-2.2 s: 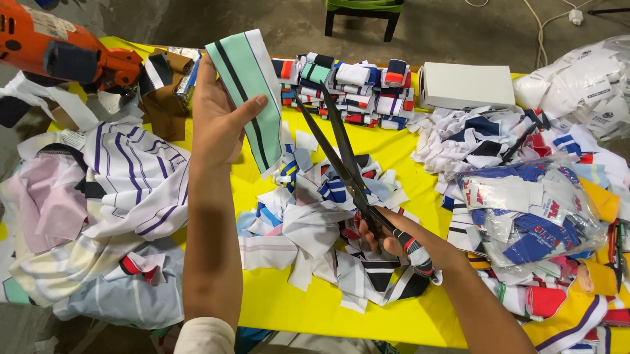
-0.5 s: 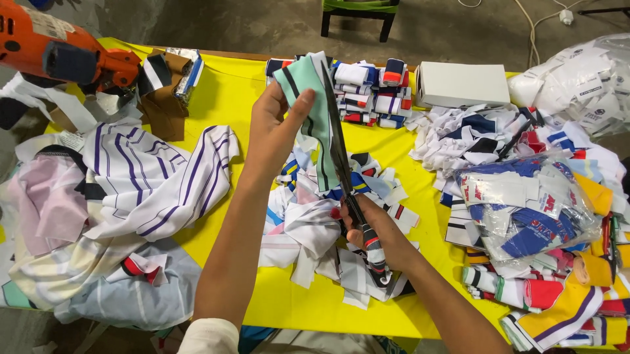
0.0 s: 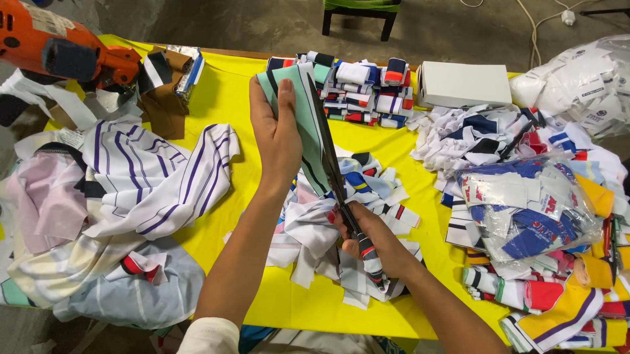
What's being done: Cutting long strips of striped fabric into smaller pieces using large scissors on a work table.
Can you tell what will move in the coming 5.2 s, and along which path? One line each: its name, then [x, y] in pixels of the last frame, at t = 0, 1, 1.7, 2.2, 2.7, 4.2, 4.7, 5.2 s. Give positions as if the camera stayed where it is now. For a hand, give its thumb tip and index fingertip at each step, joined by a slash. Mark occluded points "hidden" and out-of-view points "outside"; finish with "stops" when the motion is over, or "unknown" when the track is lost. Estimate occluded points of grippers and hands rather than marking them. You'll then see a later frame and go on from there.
large black scissors: [338, 187] [334, 190] [332, 189] [331, 187] [332, 186] [346, 230] stops
mint green striped fabric strip: [303, 120] [301, 120] [301, 121] [302, 120] [303, 122] [350, 147] [326, 127] [353, 177]
left hand: [281, 86]/[283, 76] [275, 93]/[276, 77] [275, 92]/[274, 73] [275, 94]/[274, 76] [277, 95]/[276, 76] [359, 161]/[353, 113] [287, 90]/[298, 80] [300, 138]/[283, 152]
right hand: [333, 248]/[338, 228] [334, 240]/[331, 230] [331, 235]/[336, 238] [330, 233]/[338, 239] [328, 232]/[340, 242] [351, 168]/[341, 147] [349, 169]/[341, 174] [373, 162]/[364, 164]

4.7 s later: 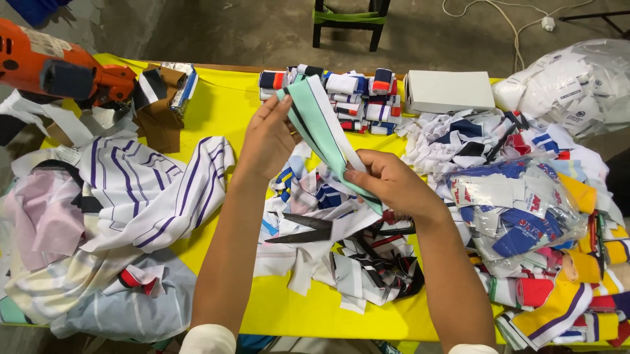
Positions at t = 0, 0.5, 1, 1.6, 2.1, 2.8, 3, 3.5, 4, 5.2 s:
large black scissors: [337, 229] [337, 229] [337, 229] [337, 229] [337, 229] [337, 229] [337, 229] [337, 229] [337, 229] [351, 234]
mint green striped fabric strip: [323, 133] [350, 180] [352, 181] [346, 173] [357, 166] [361, 172] [360, 156] [333, 160] [294, 153] [280, 155]
left hand: [285, 99]/[295, 90] [298, 145]/[282, 159] [346, 151]/[346, 150] [349, 178]/[345, 154] [354, 162]/[354, 164] [363, 146]/[363, 158] [353, 134]/[353, 133] [327, 119]/[335, 140] [292, 97]/[289, 93] [277, 93]/[269, 88]
right hand: [347, 172]/[338, 177] [368, 165]/[360, 167] [354, 171]/[345, 172] [351, 150]/[346, 155] [353, 150]/[363, 127] [382, 137]/[374, 144] [383, 136]/[373, 138] [368, 143]/[365, 140] [383, 275]/[379, 235] [388, 273]/[375, 222]

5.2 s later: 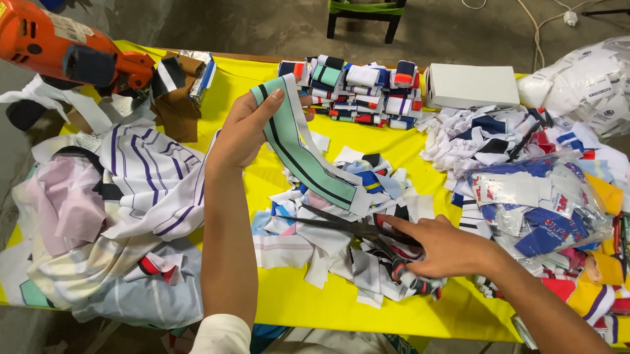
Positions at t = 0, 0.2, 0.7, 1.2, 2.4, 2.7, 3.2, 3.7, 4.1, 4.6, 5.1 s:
large black scissors: [366, 231] [385, 245] [408, 260] [438, 200] [366, 136] [361, 135] [372, 168] [369, 220] [362, 220] [355, 211] [352, 186]
mint green striped fabric strip: [297, 149] [289, 154] [298, 162] [344, 165] [345, 112] [345, 117] [322, 148] [296, 131] [293, 125] [305, 125] [315, 124]
left hand: [297, 86]/[288, 81] [276, 97]/[259, 96] [301, 107]/[275, 106] [351, 116]/[340, 120] [349, 123]/[370, 117] [363, 124]/[380, 108] [307, 93]/[310, 116] [293, 86]/[287, 83] [304, 99]/[285, 79] [322, 116]/[302, 88] [335, 127]/[314, 88]
right hand: [402, 271]/[389, 219] [437, 245]/[394, 204] [500, 282]/[400, 225] [460, 201]/[443, 156] [344, 193]/[350, 166] [346, 200]/[357, 179] [366, 223]/[371, 209] [384, 276]/[366, 261] [386, 284]/[357, 266] [365, 224]/[357, 253] [353, 252]/[340, 229]

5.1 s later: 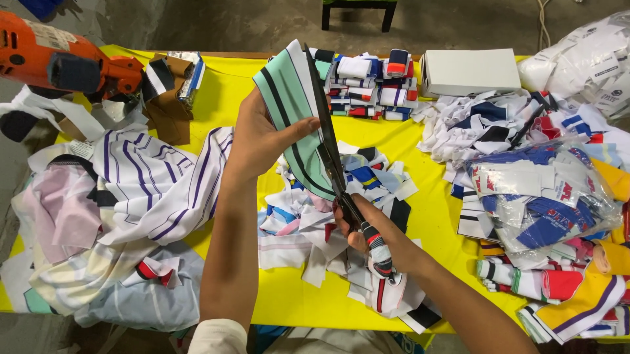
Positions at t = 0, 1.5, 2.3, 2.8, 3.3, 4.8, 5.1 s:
large black scissors: [339, 182] [336, 174] [338, 173] [338, 173] [366, 187] [374, 184] [370, 191]
mint green striped fabric strip: [297, 120] [294, 122] [295, 124] [294, 124] [290, 146] [298, 160] [295, 165]
left hand: [317, 122]/[294, 83] [332, 143]/[296, 78] [315, 147]/[283, 90] [327, 145]/[292, 80] [297, 113]/[263, 90] [297, 135]/[290, 113] [298, 127]/[291, 120]
right hand: [343, 250]/[331, 226] [337, 227]/[345, 222] [338, 220]/[350, 223] [348, 217]/[349, 221] [383, 217]/[369, 228] [390, 211]/[367, 223] [372, 225]/[366, 234]

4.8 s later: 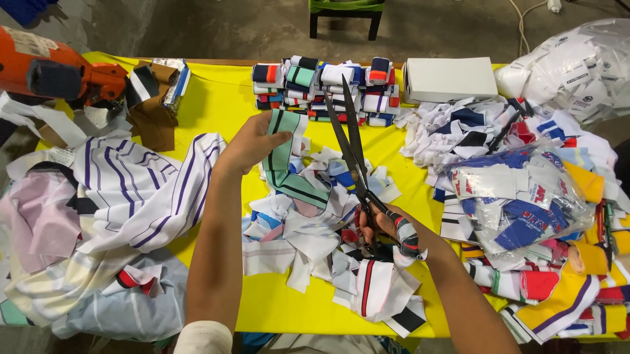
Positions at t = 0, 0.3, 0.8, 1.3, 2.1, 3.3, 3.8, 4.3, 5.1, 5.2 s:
large black scissors: [359, 185] [355, 192] [350, 185] [349, 187] [333, 202] [347, 176] [323, 163] [316, 169] stops
mint green striped fabric strip: [283, 162] [281, 167] [279, 159] [274, 146] [248, 114] [308, 111] [287, 110] [286, 117] [291, 115] [290, 114]
left hand: [282, 137]/[275, 116] [283, 129]/[277, 122] [282, 121]/[268, 109] [267, 106]/[259, 91] [250, 92]/[199, 48] [330, 125]/[281, 59] [284, 91]/[260, 56] [266, 90]/[280, 99] [267, 95]/[283, 98] [265, 97]/[281, 98]
right hand: [375, 211]/[353, 224] [357, 226]/[352, 235] [361, 226]/[353, 236] [358, 237]/[345, 230] [348, 238]/[341, 243] [358, 229]/[340, 206] [330, 218]/[316, 199] [318, 202]/[311, 201] [318, 216]/[320, 203] [313, 219]/[316, 204]

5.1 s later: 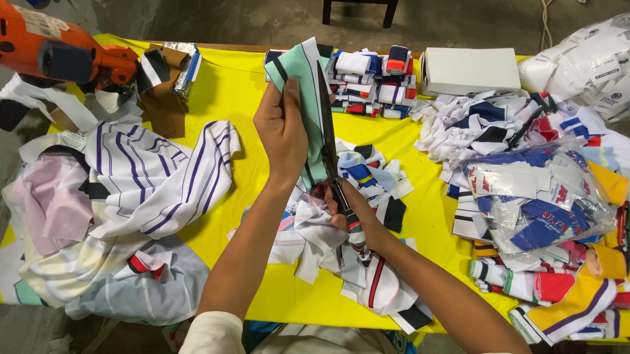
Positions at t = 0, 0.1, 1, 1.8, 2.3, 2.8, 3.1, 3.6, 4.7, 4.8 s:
large black scissors: [331, 167] [330, 167] [318, 165] [318, 165] [317, 166] [318, 167] [319, 167] [318, 170] [353, 188] [353, 187]
mint green striped fabric strip: [308, 108] [308, 108] [283, 102] [289, 102] [288, 103] [290, 104] [291, 105] [292, 103] [298, 156] [299, 156]
left hand: [284, 87]/[301, 90] [283, 89]/[299, 91] [261, 97]/[268, 88] [261, 94]/[274, 92] [263, 94]/[274, 91] [267, 97]/[277, 91] [270, 96]/[278, 87] [274, 95]/[283, 86] [287, 99]/[283, 105] [283, 100]/[285, 108]
right hand: [329, 212]/[331, 198] [325, 215]/[328, 200] [314, 223]/[323, 207] [309, 211]/[316, 208] [309, 211]/[319, 211] [309, 208]/[320, 213] [310, 208]/[321, 215] [311, 209]/[321, 215] [390, 193]/[361, 231] [391, 193]/[360, 232]

